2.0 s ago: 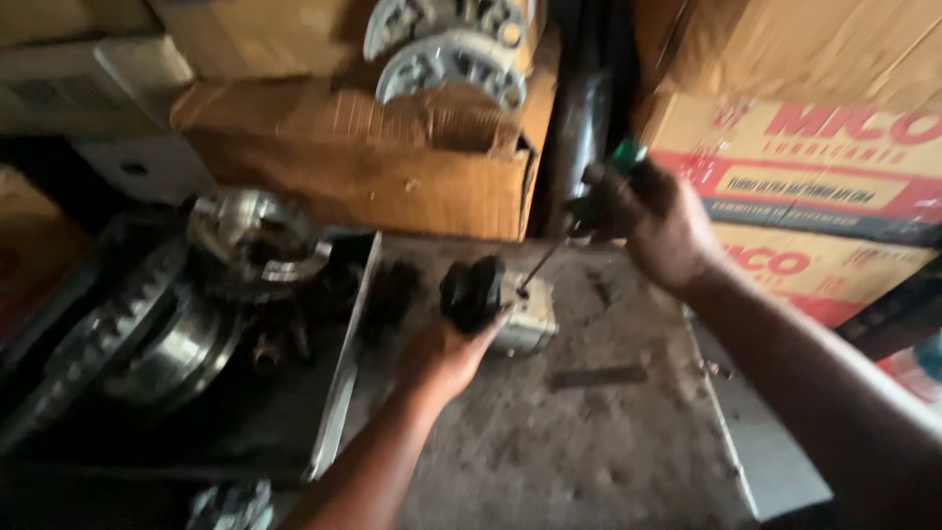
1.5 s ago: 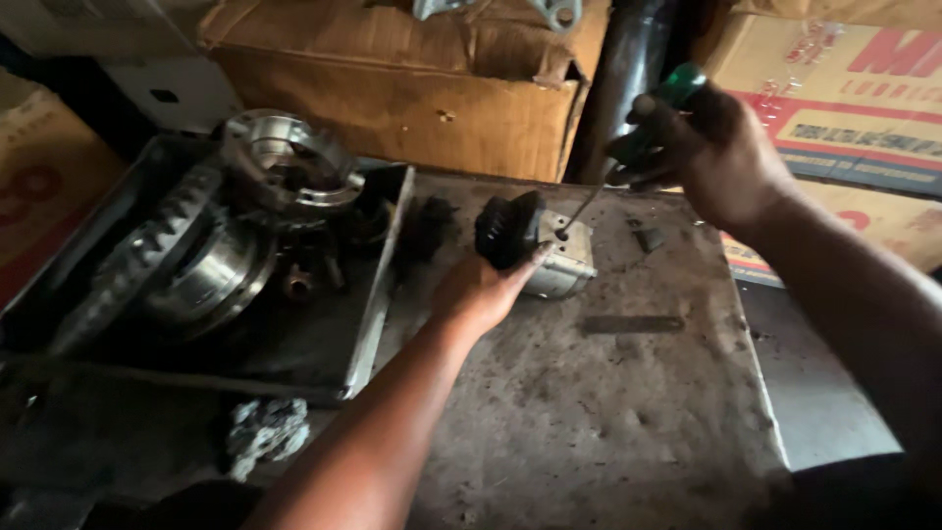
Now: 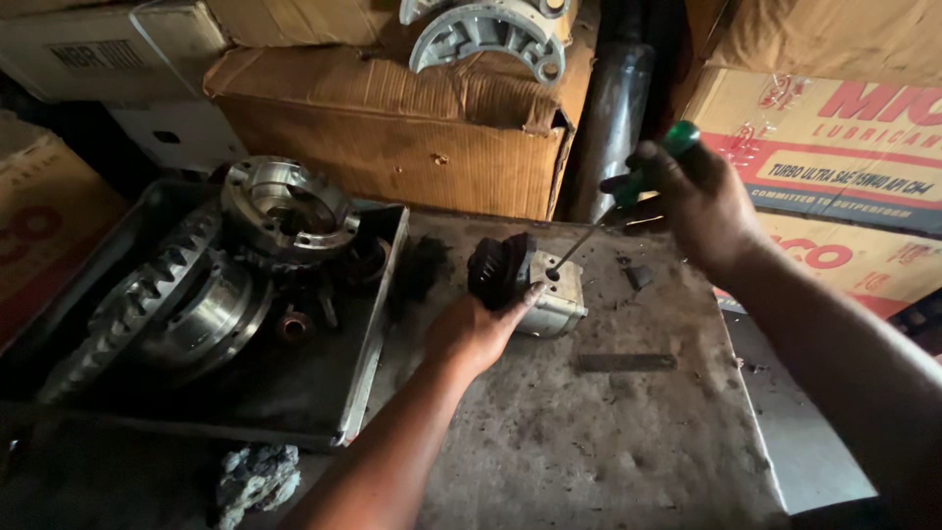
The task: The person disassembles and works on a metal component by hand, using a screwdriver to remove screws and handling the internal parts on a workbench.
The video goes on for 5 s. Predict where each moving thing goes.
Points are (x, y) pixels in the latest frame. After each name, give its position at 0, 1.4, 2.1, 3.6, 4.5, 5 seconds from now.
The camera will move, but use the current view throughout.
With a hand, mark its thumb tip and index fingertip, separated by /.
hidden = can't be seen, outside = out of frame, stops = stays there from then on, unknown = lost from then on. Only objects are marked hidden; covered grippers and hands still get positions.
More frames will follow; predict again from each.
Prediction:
green-handled screwdriver: (617, 205) (595, 215) (610, 206) (613, 203) (602, 207) (612, 206)
right hand: (652, 144)/(639, 165) (602, 179)/(602, 185) (635, 144)/(622, 168) (643, 145)/(627, 164) (619, 158)/(606, 174) (639, 150)/(620, 170)

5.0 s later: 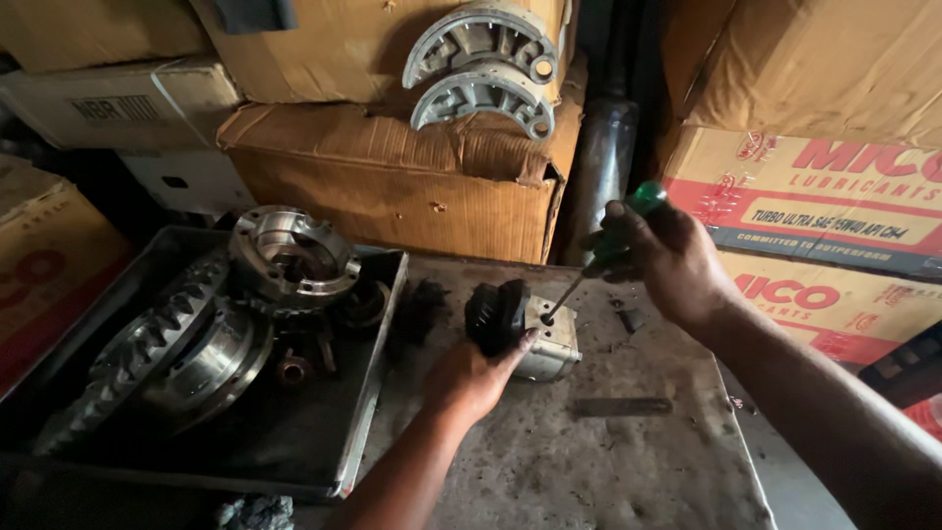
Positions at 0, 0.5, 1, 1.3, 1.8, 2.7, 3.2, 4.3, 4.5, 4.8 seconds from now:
left hand: (531, 340)/(490, 375) (530, 339)/(484, 373) (531, 343)/(486, 380) (535, 341)/(491, 368) (533, 341)/(490, 367) (533, 340)/(490, 349) (534, 340)/(484, 365) (532, 335)/(478, 348) stops
right hand: (622, 206)/(606, 223) (616, 202)/(601, 219) (616, 208)/(604, 223) (620, 208)/(608, 222) (612, 207)/(603, 225) (600, 212)/(598, 224) (587, 229)/(604, 195) (623, 206)/(640, 166) (622, 205)/(639, 165) (621, 201)/(623, 164)

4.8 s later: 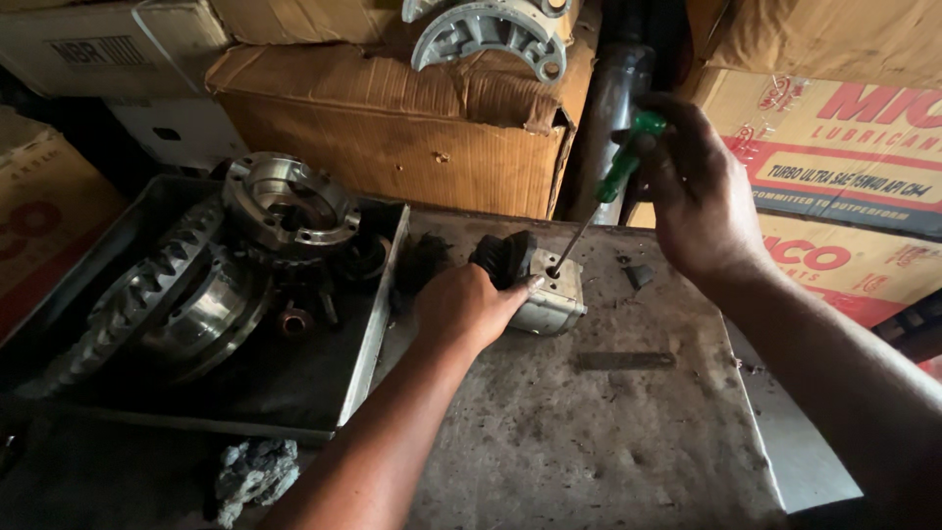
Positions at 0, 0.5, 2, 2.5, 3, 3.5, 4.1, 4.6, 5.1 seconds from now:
green-handled screwdriver: (603, 197) (607, 196) (591, 198) (601, 198) (582, 204) (594, 203) stops
right hand: (639, 139)/(643, 100) (637, 139)/(643, 89) (610, 151)/(626, 104) (640, 145)/(637, 94) (604, 163)/(613, 104) (609, 161)/(628, 113) (607, 159)/(622, 101) (623, 151)/(628, 94) (602, 159)/(620, 111)

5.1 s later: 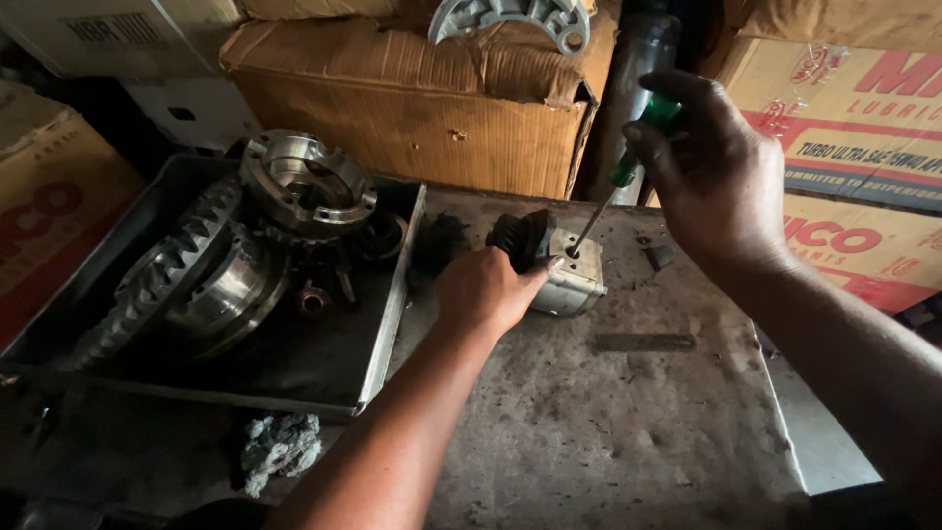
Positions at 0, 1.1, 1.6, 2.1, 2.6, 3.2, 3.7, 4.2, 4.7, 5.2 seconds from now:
right hand: (633, 132)/(655, 80) (649, 122)/(672, 78) (649, 115)/(674, 77) (660, 111)/(680, 80) (674, 111)/(679, 51) (639, 134)/(657, 67) (646, 121)/(656, 78) (661, 130)/(670, 64) (654, 134)/(663, 62) (645, 126)/(659, 46)

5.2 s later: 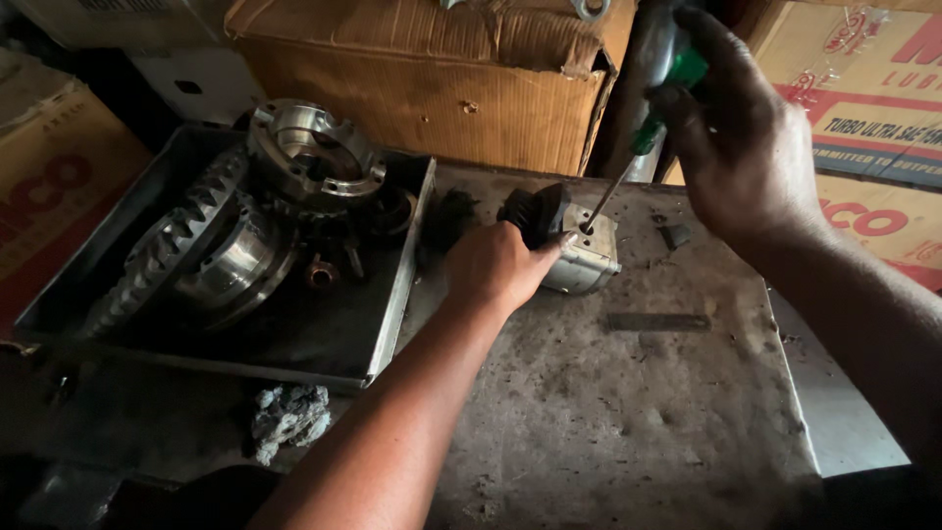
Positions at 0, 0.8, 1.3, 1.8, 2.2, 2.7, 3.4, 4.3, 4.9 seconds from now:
green-handled screwdriver: (642, 146) (640, 145) (642, 145) (637, 141) (642, 163) (651, 166) (650, 170) (704, 125) (668, 252)
left hand: (570, 240)/(514, 263) (572, 241)/(512, 260) (641, 202)/(609, 183) (611, 211)/(608, 185) (570, 265)/(580, 182) (568, 265)/(575, 173) (527, 225)/(514, 201) (531, 212)/(509, 198) (528, 213)/(529, 197)
right hand: (667, 88)/outside (668, 92)/(698, 31) (657, 96)/(686, 43) (655, 113)/(685, 27) (630, 147)/(631, 144) (655, 118)/(635, 149) (650, 145)/(632, 154) (740, 56)/(709, 76) (570, 267)/(583, 198)

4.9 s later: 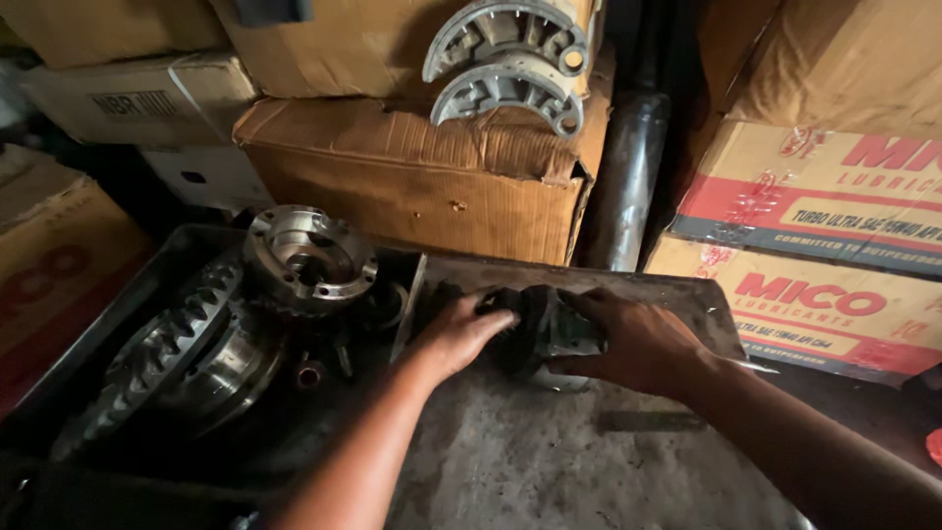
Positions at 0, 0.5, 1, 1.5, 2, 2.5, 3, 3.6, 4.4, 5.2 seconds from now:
green-handled screwdriver: (655, 355) (656, 331) (657, 339) (651, 343) (649, 346) (645, 345) stops
left hand: (516, 315)/(517, 295) (519, 299)/(515, 305) (520, 306)/(516, 291) (525, 301)/(497, 288) (521, 306)/(487, 312) (516, 302)/(481, 316) (522, 305)/(478, 296) (521, 299)/(482, 283) (526, 299)/(491, 285) (520, 307)/(502, 290)

